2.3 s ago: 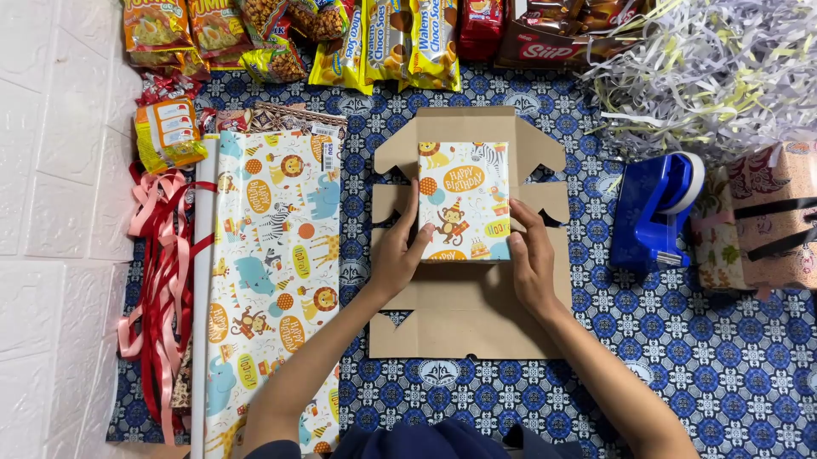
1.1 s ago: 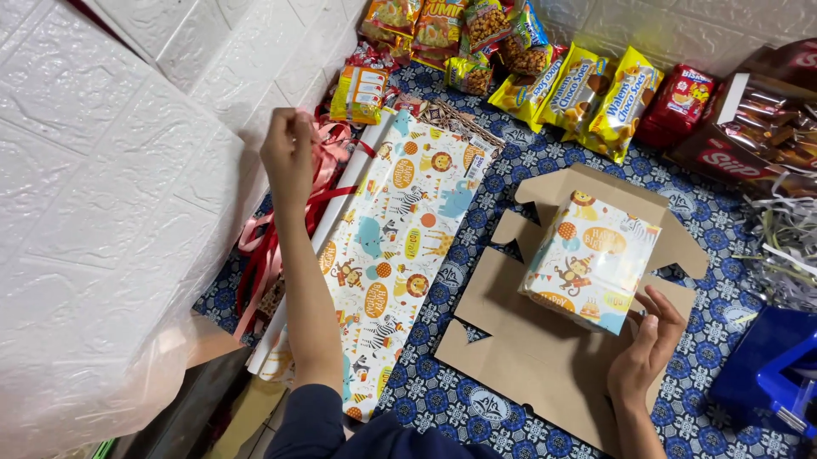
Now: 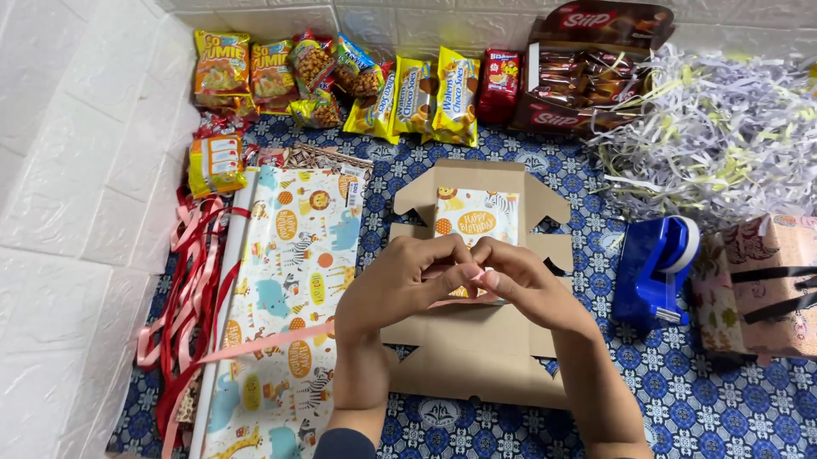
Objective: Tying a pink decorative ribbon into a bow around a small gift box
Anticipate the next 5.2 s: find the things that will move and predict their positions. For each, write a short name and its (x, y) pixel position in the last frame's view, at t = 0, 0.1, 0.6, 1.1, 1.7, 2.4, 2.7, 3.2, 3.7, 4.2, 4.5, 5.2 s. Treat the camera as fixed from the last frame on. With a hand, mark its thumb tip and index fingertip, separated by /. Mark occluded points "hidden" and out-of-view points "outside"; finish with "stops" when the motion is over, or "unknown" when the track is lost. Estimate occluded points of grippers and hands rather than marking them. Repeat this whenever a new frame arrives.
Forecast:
pink satin ribbon: (447, 300) (460, 294) (464, 280) (437, 243) (530, 276) (485, 233) (502, 245) (542, 242) (525, 267) (508, 294) (515, 276) (519, 269)
left hand: (479, 270)/(471, 286) (475, 274)/(457, 291) (364, 255)/(356, 278) (230, 224)/(241, 248) (529, 276)/(496, 286) (345, 213)/(342, 242) (503, 257)/(498, 269) (454, 235)/(448, 257) (303, 195)/(298, 195) (529, 307)/(515, 284) (453, 265)/(439, 280) (519, 270)/(516, 272)
right hand: (480, 275)/(468, 283) (487, 271)/(487, 288) (574, 290)/(585, 318) (643, 260)/(640, 285) (537, 275)/(538, 291) (678, 246)/(676, 264) (577, 265)/(559, 239) (664, 241)/(658, 265) unknown

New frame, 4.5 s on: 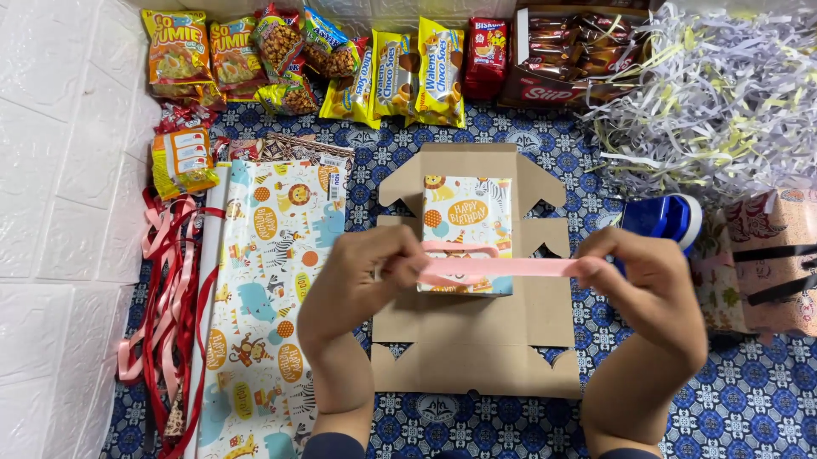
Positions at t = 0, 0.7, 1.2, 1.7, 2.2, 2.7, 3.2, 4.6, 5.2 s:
gift box wrapped in birthday animal paper: (466, 233) (466, 233) (466, 233) (466, 233) (484, 219) (484, 222) (480, 224) (506, 240) (506, 240)
pink satin ribbon: (492, 266) (496, 259) (505, 195) (466, 167) (483, 149) (482, 153) (524, 164) (539, 234) (551, 234)
left hand: (422, 262)/(411, 278) (495, 261)/(493, 262) (406, 196)/(402, 214) (396, 176)/(397, 179) (422, 171)/(420, 176) (432, 173)/(433, 169) (453, 208)/(433, 203) (418, 215)/(407, 239) (362, 202)/(349, 232)
right hand: (583, 260)/(577, 275) (516, 264)/(511, 228) (608, 186)/(605, 202) (533, 177)/(529, 183) (529, 169)/(517, 174) (541, 167)/(531, 174) (526, 168)/(517, 171) (566, 225)/(574, 246) (613, 215)/(612, 237)

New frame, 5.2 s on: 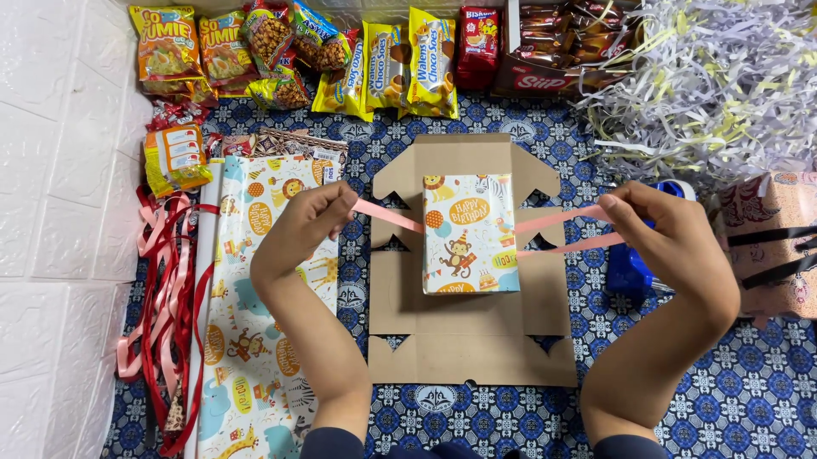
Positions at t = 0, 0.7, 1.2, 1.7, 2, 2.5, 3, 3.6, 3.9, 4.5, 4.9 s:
pink satin ribbon: (543, 222) (542, 212) (559, 189) (537, 211) (498, 205) (514, 188) (489, 198) (522, 200) (515, 187) stops
left hand: (353, 194)/(341, 225) (329, 147)/(350, 178) (307, 191)/(333, 217) (395, 230)/(427, 194) (472, 240)/(482, 184) (492, 204)/(496, 153) (486, 205)/(489, 183) (509, 219)/(507, 153) (502, 201)/(499, 172) (512, 197)/(496, 201) (504, 196)/(501, 194)
right hand: (605, 202)/(605, 224) (626, 192)/(615, 182) (655, 152)/(608, 158) (580, 185)/(560, 183) (577, 201)/(557, 199) (563, 206)/(543, 198) (534, 209)/(515, 203) (546, 193)/(527, 189) (537, 188)/(517, 188) (530, 190)/(519, 190) (523, 192)/(514, 174)

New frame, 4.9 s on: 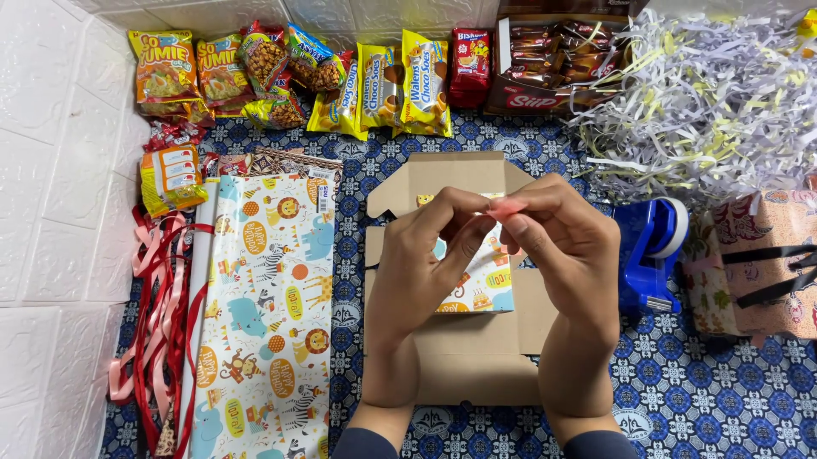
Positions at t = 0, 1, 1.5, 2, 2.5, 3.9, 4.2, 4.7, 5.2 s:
pink satin ribbon: (503, 208) (513, 225) (508, 232) (509, 238) (506, 230) (476, 218) (479, 219) (490, 215) (500, 224)
left hand: (491, 223)/(489, 220) (514, 254)/(505, 217) (503, 253)/(496, 226) (503, 265)/(496, 231) (500, 248)/(496, 227) (467, 211)/(461, 200) (468, 214)/(458, 199) (483, 228)/(472, 216) (494, 240)/(484, 225)
right hand: (512, 218)/(502, 199) (503, 231)/(514, 224) (501, 236)/(510, 229) (506, 239)/(518, 233) (500, 234)/(513, 232) (490, 243)/(474, 241) (495, 243)/(476, 249) (493, 240)/(516, 237) (506, 228)/(503, 213)

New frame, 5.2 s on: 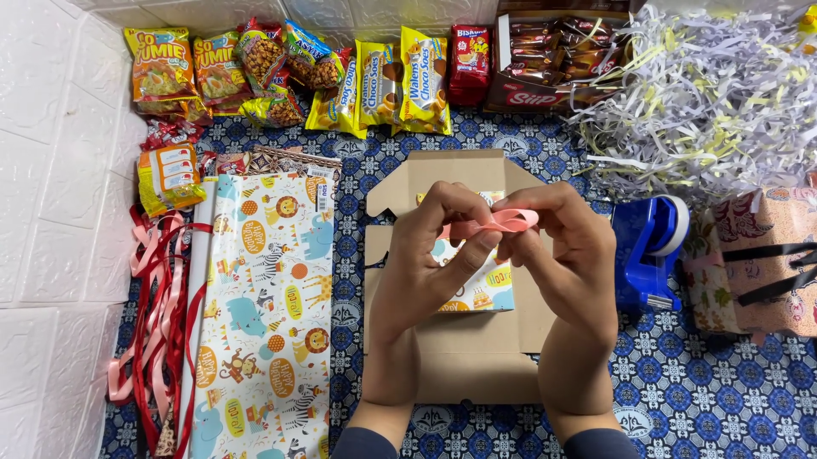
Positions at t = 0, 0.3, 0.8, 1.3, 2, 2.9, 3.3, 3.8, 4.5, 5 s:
pink satin ribbon: (502, 222) (499, 212) (480, 185) (450, 210) (461, 232) (471, 232) (471, 233) (465, 233) (460, 237) (457, 235)
left hand: (495, 238)/(485, 223) (496, 227)/(487, 217) (421, 178)/(415, 178) (316, 192)/(311, 195) (316, 188)/(315, 169) (450, 241)/(450, 229) (450, 231)/(446, 229) (450, 232)/(447, 231) (432, 244)/(450, 233) (457, 231)/(445, 238)
right hand: (508, 226)/(505, 210) (518, 217)/(512, 206) (585, 165)/(594, 146) (639, 190)/(633, 191) (626, 199)/(629, 174) (500, 244)/(493, 217) (504, 236)/(504, 232) (493, 236)/(491, 236) (477, 240)/(473, 240) (470, 237)/(475, 242)

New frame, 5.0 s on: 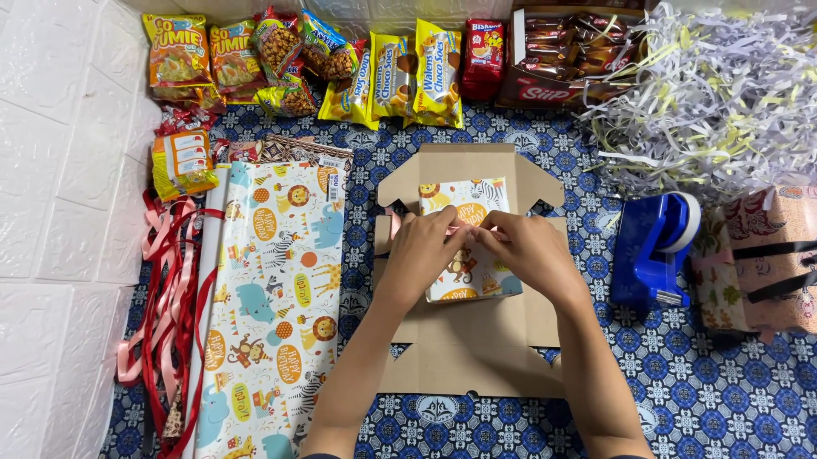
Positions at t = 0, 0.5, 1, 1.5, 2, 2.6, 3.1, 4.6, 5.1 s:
left hand: (467, 226)/(455, 232) (452, 228)/(441, 240) (458, 222)/(453, 231) (460, 228)/(452, 230) (466, 229)/(456, 235) (466, 232)/(455, 233) (452, 222)/(444, 243) (454, 225)/(484, 202) (477, 222)/(470, 217)
right hand: (480, 231)/(485, 237) (495, 228)/(506, 246) (489, 234)/(496, 242) (485, 229)/(493, 234) (504, 223)/(503, 242) (491, 221)/(478, 234) (477, 239)/(462, 237) (475, 231)/(479, 209) (478, 225)/(476, 221)

